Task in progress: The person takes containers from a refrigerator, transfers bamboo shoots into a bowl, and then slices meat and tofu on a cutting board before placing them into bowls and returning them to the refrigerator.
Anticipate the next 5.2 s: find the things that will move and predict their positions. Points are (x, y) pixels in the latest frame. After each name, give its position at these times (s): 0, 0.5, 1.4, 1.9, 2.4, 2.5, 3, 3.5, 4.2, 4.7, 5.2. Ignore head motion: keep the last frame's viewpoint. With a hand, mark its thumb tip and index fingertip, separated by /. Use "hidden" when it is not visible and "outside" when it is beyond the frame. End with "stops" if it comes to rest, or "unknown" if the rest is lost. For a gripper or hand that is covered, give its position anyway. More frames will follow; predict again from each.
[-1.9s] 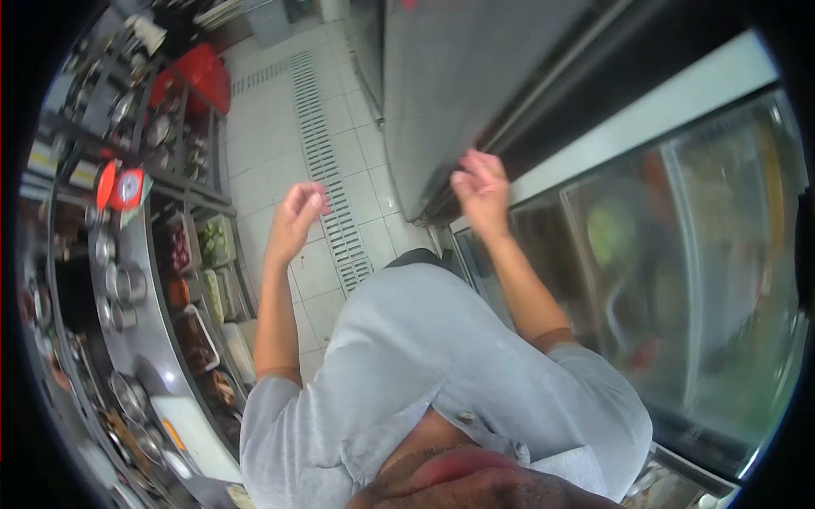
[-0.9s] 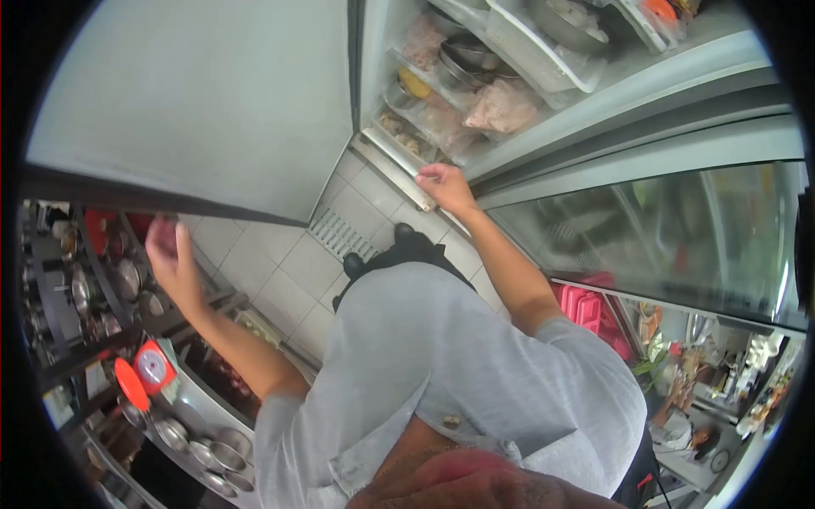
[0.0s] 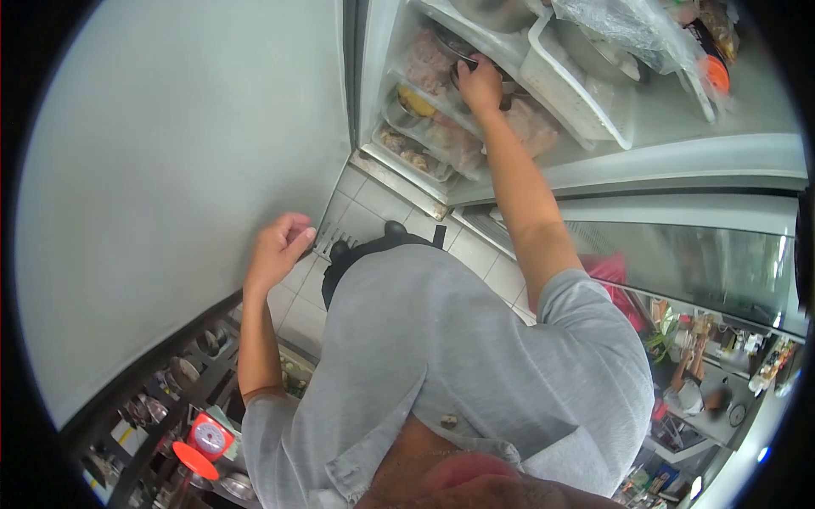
stainless steel refrigerator door: (172, 178) (229, 115) stops
steel bowl for raw meat: hidden hidden hidden hidden hidden hidden (473, 96) (435, 125) (456, 152) (479, 173) (514, 307)
steel bowl of dark food: (469, 53) (480, 80) (483, 98) (484, 83) (481, 81) (480, 80) (476, 82) stops
pink raw meat pieces: hidden hidden hidden hidden hidden hidden (467, 109) (433, 129) (445, 155) (466, 172) (511, 301)
left hand: (310, 231)/(307, 223) (303, 231)/(302, 222) (315, 239)/(315, 233) (309, 238)/(308, 232) (422, 130)/(414, 132) (450, 100)/(440, 106) (458, 99)/(448, 98) (410, 121)/(406, 125) (433, 143)/(427, 144) (476, 165)/(455, 161) (521, 282)/(520, 284)
right hand: (458, 63)/(472, 55) (475, 98)/(498, 78) (534, 90)/(537, 92) (531, 85)/(538, 90) (481, 108)/(495, 109) (482, 104)/(498, 105) (504, 91)/(514, 91) (470, 114)/(487, 111) (442, 160)/(452, 143) (465, 176)/(468, 172) (514, 305)/(516, 309)

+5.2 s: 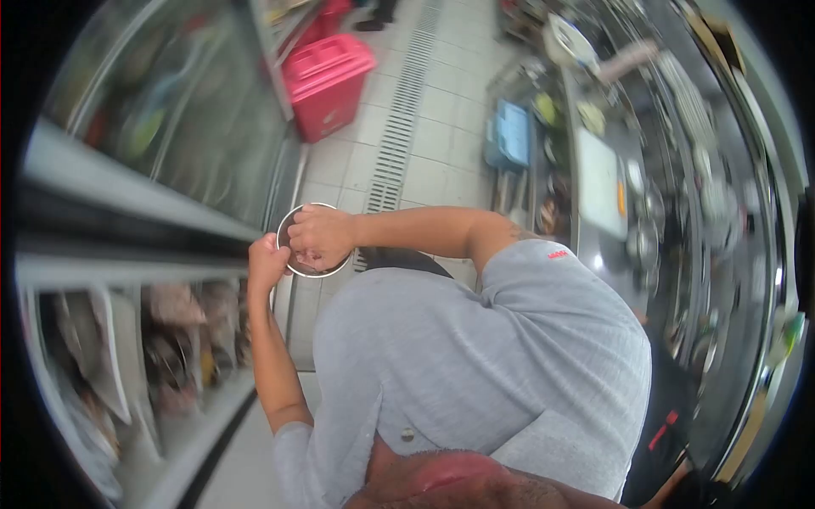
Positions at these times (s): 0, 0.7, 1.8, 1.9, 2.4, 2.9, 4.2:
steel bowl for raw meat: (315, 241) (546, 184) (614, 157) stops
pink raw meat pieces: (306, 257) (537, 176) (608, 158) stops
orange-handled knife: (621, 197) (621, 197) (645, 196) (648, 194) (622, 183) (615, 183) (627, 172)
left hand: (284, 250)/(287, 247) (542, 157)/(538, 156) (610, 144)/(615, 142) (611, 146)/(619, 143) (611, 143)/(623, 144) (615, 147)/(623, 147) (624, 158)/(624, 156)
right hand: (306, 260)/(310, 252) (546, 182)/(551, 181) (648, 196)/(649, 203) (657, 192)/(656, 201) (630, 188)/(633, 196) (619, 188)/(623, 195) (635, 175)/(636, 184)

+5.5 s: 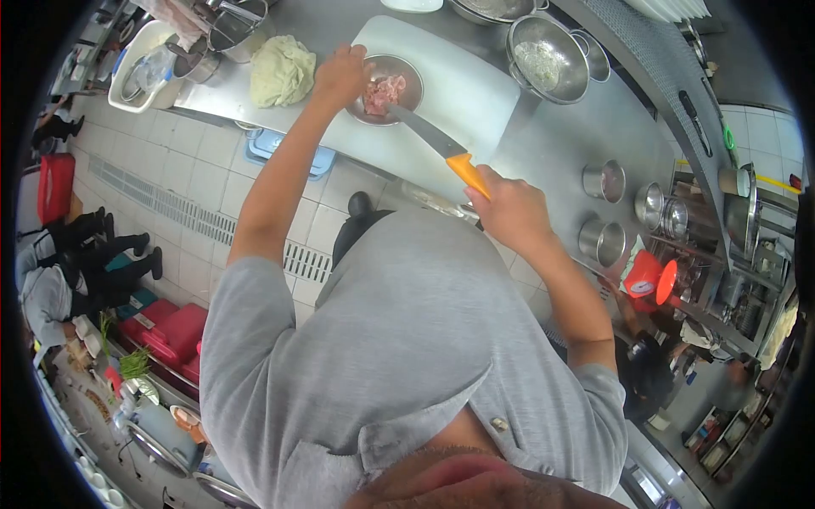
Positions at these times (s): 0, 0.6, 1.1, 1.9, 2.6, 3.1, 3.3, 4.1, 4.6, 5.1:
steel bowl for raw meat: (385, 89) (379, 82) (379, 82) (379, 82) (379, 82) (379, 82) (379, 82) (379, 82) (378, 80) (263, 125)
pink raw meat pieces: (383, 94) (392, 84) (395, 82) (449, 141) (449, 141) (449, 141) (449, 141) (425, 148) (368, 80) (269, 129)
orange-handled knife: (447, 148) (488, 145) (484, 148) (473, 156) (470, 158) (461, 153) (468, 152) (486, 114) hidden hidden
left hand: (374, 65)/(361, 55) (394, 90)/(385, 70) (393, 85)/(385, 67) (488, 84)/(479, 72) (469, 100)/(461, 79) (466, 98)/(463, 75) (481, 100)/(473, 71) (425, 159)/(418, 131) (354, 166)/(374, 142) (177, 307)/(174, 286)
right hand: (471, 194)/(483, 175) (496, 185)/(492, 186) (490, 175)/(495, 176) (479, 183)/(491, 182) (481, 183)/(485, 182) (479, 179)/(481, 176) (480, 174)/(485, 173) (459, 140)/(457, 123) (422, 85)/(439, 79) (297, 112)/(299, 112)

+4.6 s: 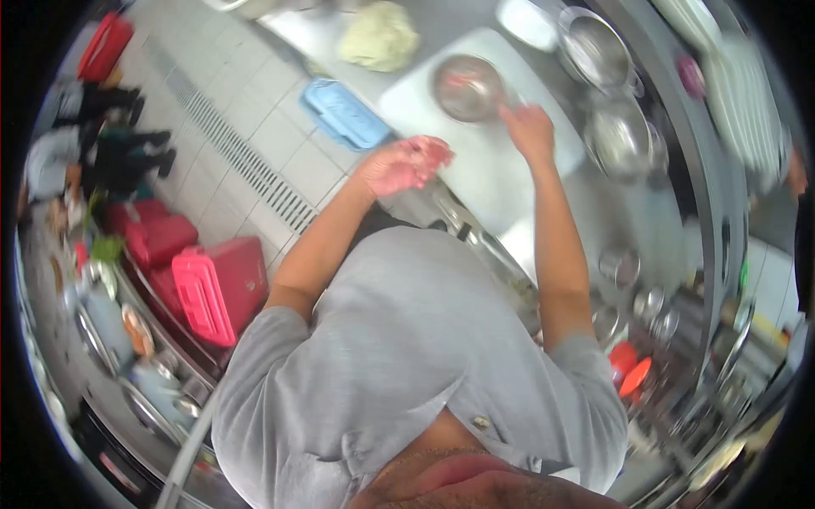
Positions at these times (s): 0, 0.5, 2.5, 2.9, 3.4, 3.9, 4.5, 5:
steel bowl for raw meat: (467, 88) (345, 78) (187, 362) (238, 404) (223, 416) hidden hidden hidden
pink raw meat pieces: (458, 83) (348, 84) (186, 363) (239, 403) (222, 416) hidden hidden hidden
glass refrigerator door: hidden (193, 470) (200, 474) (261, 494) (278, 498) (227, 501) (227, 501) hidden
steel bowl of bamboo shoots and meat: hidden (163, 367) (163, 367) (163, 367) (163, 367) (159, 367) (149, 271) (126, 142)
steel bowl for tofu: hidden (188, 405) (188, 405) (188, 405) (188, 405) (188, 405) (184, 406) (151, 341)
white tofu block: hidden hidden (187, 404) (187, 404) (187, 404) (187, 404) (186, 403) (156, 338)
left hand: (419, 158)/(444, 144) (177, 215)/(183, 193) outside outside outside (176, 407)/(175, 393) (189, 397)/(193, 399) (161, 345)/(164, 348)
right hand: (505, 111)/(521, 112) (383, 82)/(385, 82) (184, 345)/(187, 340) (238, 389)/(240, 385) (185, 382)/(190, 373) (152, 363)/(154, 358) (144, 259)/(147, 257) (130, 133)/(134, 132)

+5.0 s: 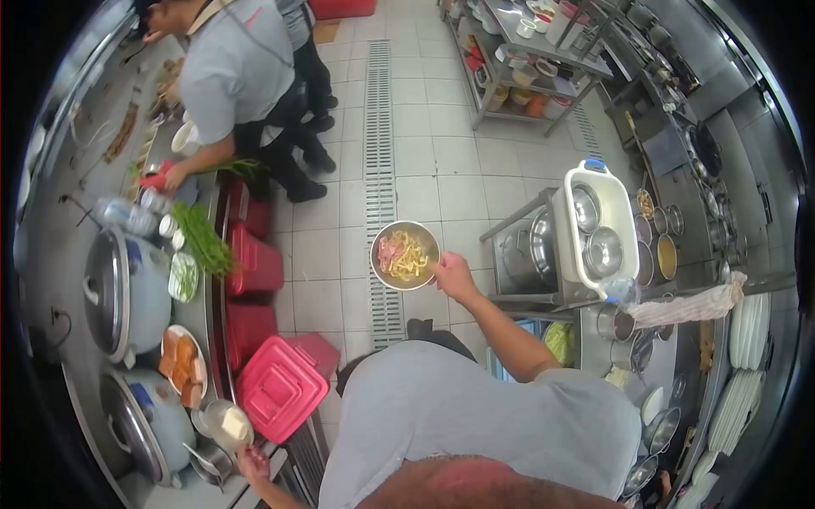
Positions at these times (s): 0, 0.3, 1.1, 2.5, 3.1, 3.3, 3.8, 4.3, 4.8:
steel bowl of bamboo shoots and meat: (405, 256) (424, 165) (486, 50) outside stops
steel bowl for tofu: (228, 426) (293, 273) (425, 18) outside outside outside outside outside outside
white tofu block: (234, 424) (296, 273) (426, 19) outside outside outside outside outside outside
left hand: (243, 440)/(247, 447) (287, 295)/(289, 301) (409, 24)/(405, 29) outside outside outside outside outside outside
right hand: (429, 266)/(433, 272) (445, 178)/(447, 183) (496, 59)/(494, 61) outside outside outside outside outside outside

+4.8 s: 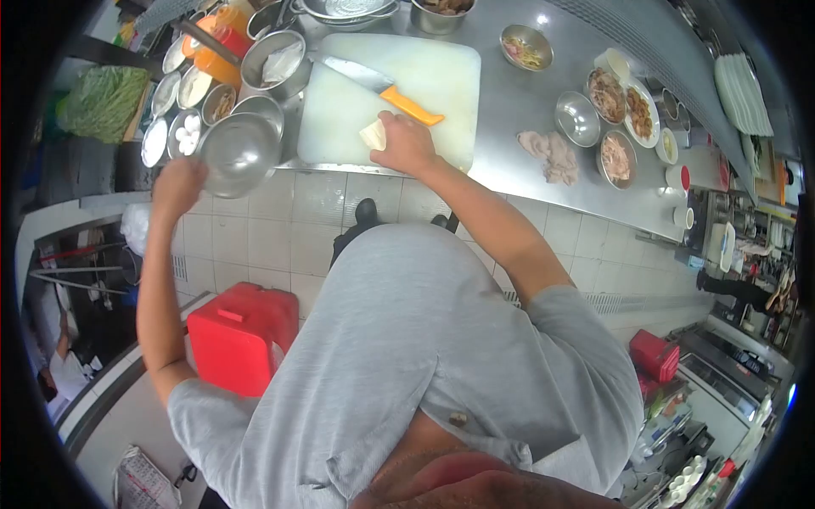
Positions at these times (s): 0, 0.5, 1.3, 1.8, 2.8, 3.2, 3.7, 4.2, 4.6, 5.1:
steel bowl for tofu: (237, 155) (397, 56) (527, 121) stops
white tofu block: (374, 134) (399, 138) (399, 138) (403, 133) (426, 132) (424, 134) (424, 131) (430, 136) (434, 141) (443, 136)
orange-handled knife: (383, 88) (405, 101) (556, 210) (481, 169) (461, 170) (455, 170) (440, 157) (447, 159) (446, 161) (445, 152)
left hand: (200, 163)/(193, 174) (360, 67)/(351, 86) (459, 119)/(443, 96) (401, 146)/(395, 110) (417, 141)/(415, 122) (418, 141)/(417, 122) (417, 141)/(415, 120) (422, 139)/(431, 123) (422, 138)/(424, 124) (423, 129)/(425, 114)
right hand: (377, 154)/(385, 124) (430, 131)/(428, 118) (545, 241)/(546, 234) (490, 197)/(494, 186) (476, 209)/(473, 169) (474, 213)/(466, 173) (461, 198)/(450, 160) (463, 192)/(457, 157) (465, 193)/(457, 156) (469, 196)/(459, 157)

